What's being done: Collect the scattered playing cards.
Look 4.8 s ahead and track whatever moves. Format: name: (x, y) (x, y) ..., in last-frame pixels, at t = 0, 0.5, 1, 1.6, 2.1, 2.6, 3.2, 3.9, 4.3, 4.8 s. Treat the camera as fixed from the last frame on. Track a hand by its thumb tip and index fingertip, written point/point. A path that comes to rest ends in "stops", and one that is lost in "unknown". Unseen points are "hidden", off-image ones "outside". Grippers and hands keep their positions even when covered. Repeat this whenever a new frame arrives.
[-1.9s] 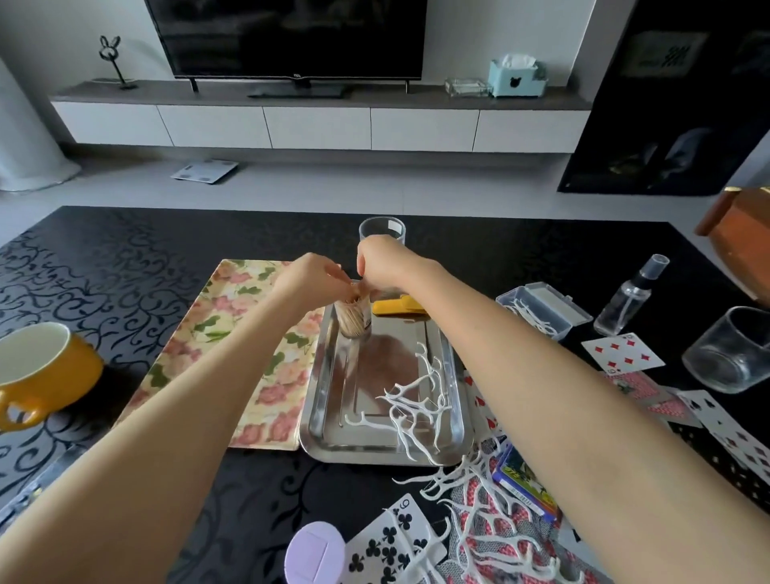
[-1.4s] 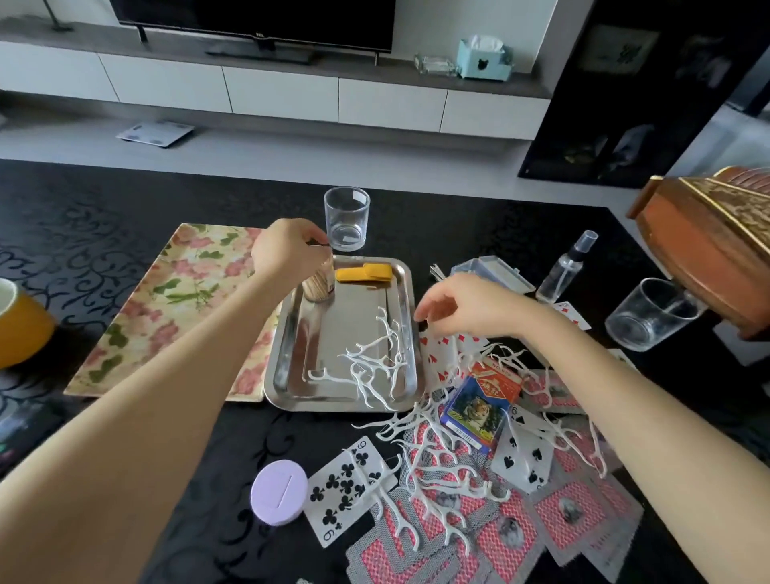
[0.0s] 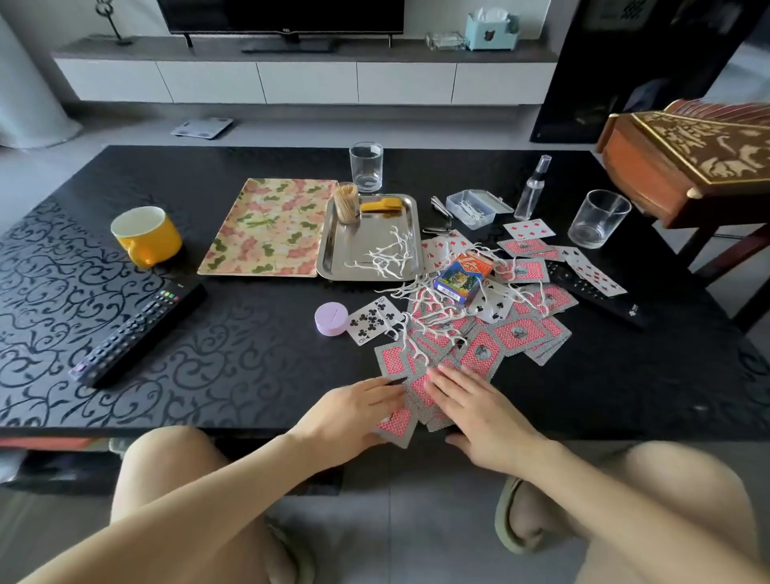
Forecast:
stack of playing cards: (399, 415) (399, 366) (396, 355) (369, 355) (373, 343) (372, 351) (373, 360) (410, 361) (416, 361) (431, 374)
left hand: (380, 463)/(401, 414) (405, 383)/(399, 384) (373, 372)/(375, 369) (358, 351)/(354, 323) (395, 322)/(371, 311) (372, 310)/(372, 326) (377, 326)/(373, 326) (413, 343)/(415, 340) (422, 336)/(414, 317) (429, 322)/(429, 335)
right hand: (448, 446)/(430, 384) (452, 354)/(445, 351) (412, 344)/(412, 332) (393, 363)/(384, 358) (384, 351)/(377, 344) (470, 450)/(450, 418) (452, 412)/(436, 391) (412, 345)/(417, 356) (419, 355)/(412, 381) (460, 374)/(477, 348)

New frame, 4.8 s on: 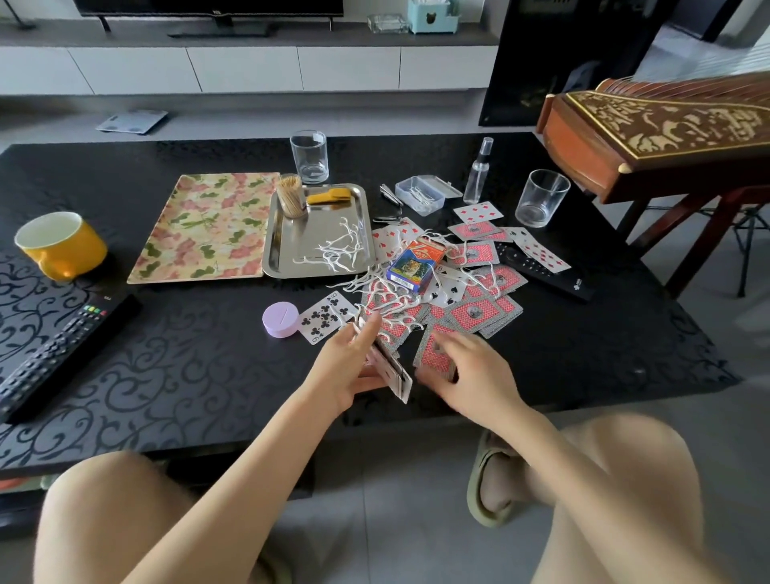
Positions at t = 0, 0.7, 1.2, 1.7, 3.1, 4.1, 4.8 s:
stack of playing cards: (387, 366) (435, 350) (419, 331) (419, 342) (449, 329) (387, 315) (402, 362)
red-backed playing card: hidden hidden (476, 359) (490, 368) (522, 371) stops
left hand: (381, 314)/(384, 327) (440, 302)/(434, 312) (419, 297)/(415, 308) (421, 303)/(420, 318) (466, 294)/(460, 305) (390, 296)/(376, 309) (387, 338)/(391, 345)
right hand: (415, 363)/(432, 335) (449, 363)/(431, 349) (476, 396)/(484, 356) (493, 348)/(486, 321) (541, 335)/(531, 336) (398, 341)/(388, 320) (409, 362)/(410, 341)

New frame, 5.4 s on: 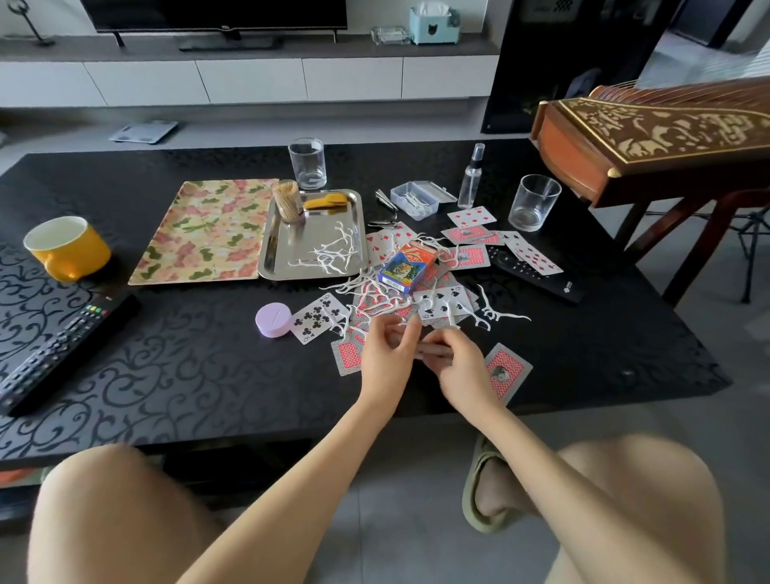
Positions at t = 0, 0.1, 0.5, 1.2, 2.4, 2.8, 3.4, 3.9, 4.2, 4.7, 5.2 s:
stack of playing cards: (422, 346) (437, 339) (386, 341) (324, 368) (327, 360) (312, 362) (288, 394) (298, 366) (295, 342) (344, 360) (388, 363)
left hand: (421, 316)/(407, 320) (432, 315)/(405, 307) (383, 305)/(368, 308) (324, 334)/(325, 340) (352, 332)/(350, 330) (339, 326)/(341, 319) (329, 368)/(330, 335) (324, 327)/(323, 336) (311, 303)/(305, 323) (354, 321)/(346, 338) (391, 323)/(384, 340)
right hand: (426, 354)/(421, 347) (440, 344)/(440, 334) (515, 419)/(487, 367) (370, 368)/(346, 355) (382, 330)/(411, 310) (358, 408)/(376, 350) (374, 416)/(398, 363) (420, 395)/(411, 399) (418, 311)/(430, 313) (426, 331)/(425, 314) (437, 336)/(436, 316)

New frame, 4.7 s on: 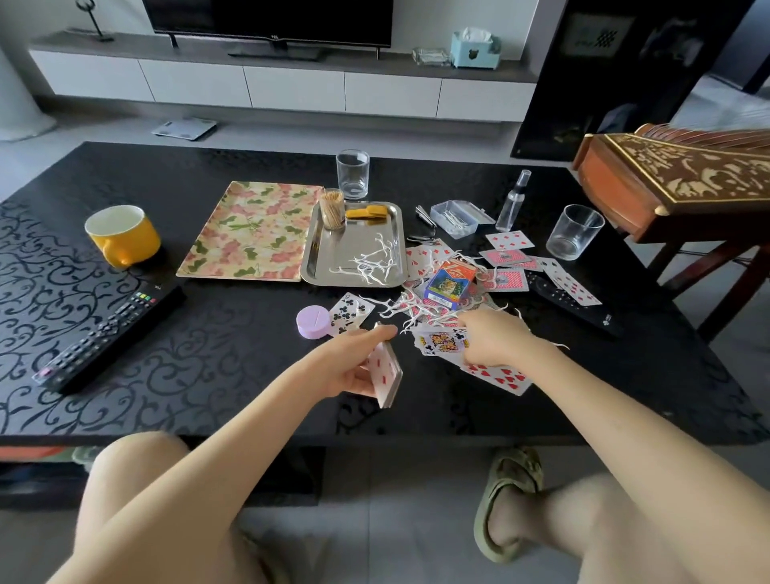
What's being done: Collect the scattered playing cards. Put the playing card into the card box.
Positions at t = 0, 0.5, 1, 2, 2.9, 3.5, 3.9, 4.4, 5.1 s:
stack of playing cards: (385, 371) (427, 379) (431, 382) (490, 389) (456, 349) (449, 361) (519, 283) (526, 273) (497, 256)
blue and orange card box: (450, 284) (450, 284) (450, 284) (450, 284) (450, 284) (450, 284) (460, 273) (455, 282) (435, 265)
left hand: (398, 334)/(388, 349) (434, 339)/(423, 355) (449, 341)/(439, 340) (493, 353)/(481, 364) (454, 311)/(441, 329) (426, 324)/(437, 342) (475, 283)/(434, 263) (461, 288)/(450, 295) (442, 300)/(438, 230)
right hand: (465, 350)/(464, 333) (477, 356)/(477, 337) (473, 357)/(461, 349) (528, 362)/(510, 368) (466, 355)/(467, 353) (461, 367)/(462, 366) (532, 293)/(534, 289) (528, 284)/(531, 283) (507, 264)/(505, 261)

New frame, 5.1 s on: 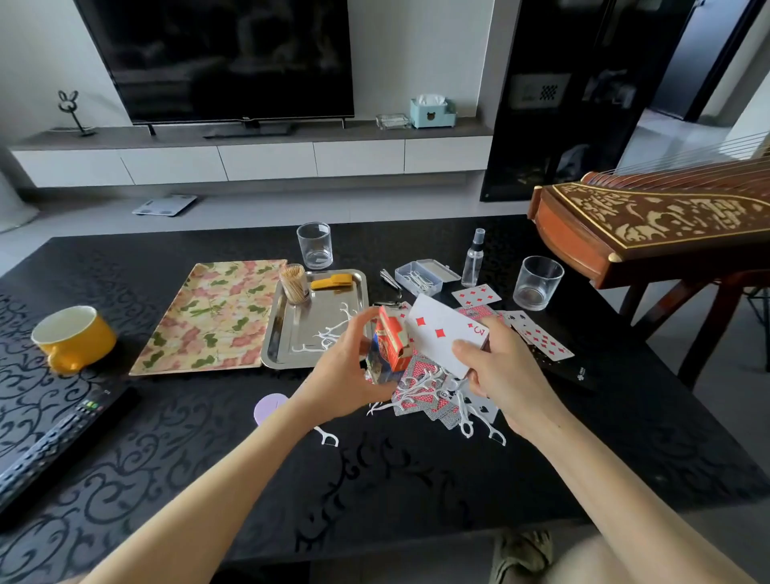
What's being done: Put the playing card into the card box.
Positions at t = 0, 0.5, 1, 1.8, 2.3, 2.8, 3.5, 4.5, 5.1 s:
stack of playing cards: (445, 335) (400, 397) (393, 374) (389, 349) (385, 353) (385, 348) (380, 340) (395, 328) hidden
blue and orange card box: (387, 346) (381, 371) (364, 361) (363, 334) (361, 337) (361, 337) (367, 334) (387, 339) (374, 367)
left hand: (399, 382)/(385, 312) (386, 388)/(374, 328) (382, 378)/(363, 320) (383, 347)/(344, 300) (375, 354)/(350, 293) (373, 357)/(345, 297) (378, 359)/(352, 298) (391, 362)/(381, 297) (387, 380)/(357, 329)
right hand: (455, 342)/(454, 338) (432, 455)/(427, 428) (406, 375)/(420, 384) (428, 375)/(422, 375) (434, 382)/(422, 376) (452, 414)/(426, 392) (418, 353)/(410, 345) (382, 325)/(400, 327) (359, 378)/(374, 357)

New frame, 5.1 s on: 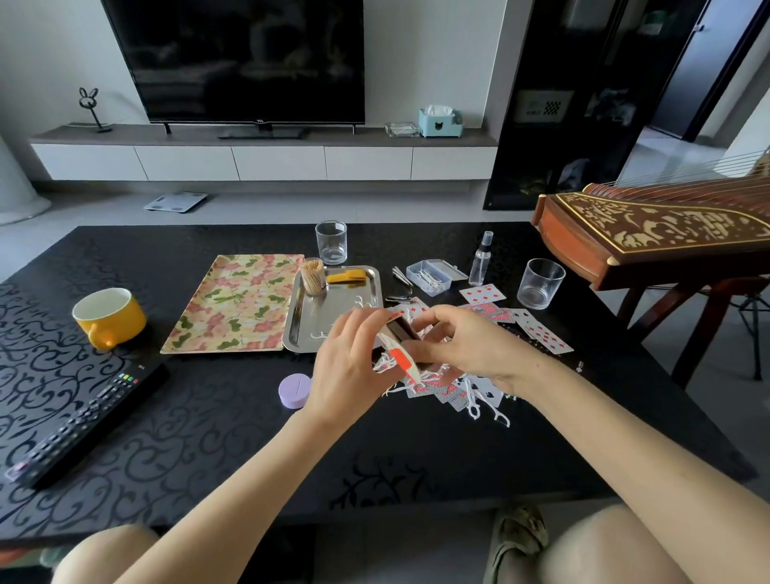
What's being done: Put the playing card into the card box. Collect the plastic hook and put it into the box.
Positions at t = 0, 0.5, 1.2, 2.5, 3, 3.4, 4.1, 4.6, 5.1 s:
blue and orange card box: (399, 343) (390, 436) (392, 450) hidden hidden hidden hidden hidden hidden
clear plastic floss pick box: (433, 276) (433, 276) (433, 276) (433, 276) (433, 276) (433, 276) (426, 271) (428, 269) (396, 265)
white plastic floss pick: hidden hidden hidden (439, 292) (424, 261) (428, 269) (424, 268) hidden hidden
white plastic floss pick: hidden hidden hidden hidden (444, 319) (444, 319) (444, 319) (420, 291) (433, 289)
left hand: (411, 355)/(387, 307) (375, 446)/(374, 425) (385, 382)/(373, 357) (388, 269)/(395, 272) (422, 277)/(418, 286) (418, 278)/(421, 284) (411, 266)/(419, 260) (414, 268)/(419, 264) (381, 267)/(387, 270)
right hand: (392, 346)/(401, 332) (418, 442)/(393, 422) (438, 397)/(450, 350) (438, 290)/(451, 301) (430, 271)/(438, 271) (438, 272)/(442, 272) (429, 266)/(433, 271) (434, 291)/(433, 299) (443, 293)/(437, 294)

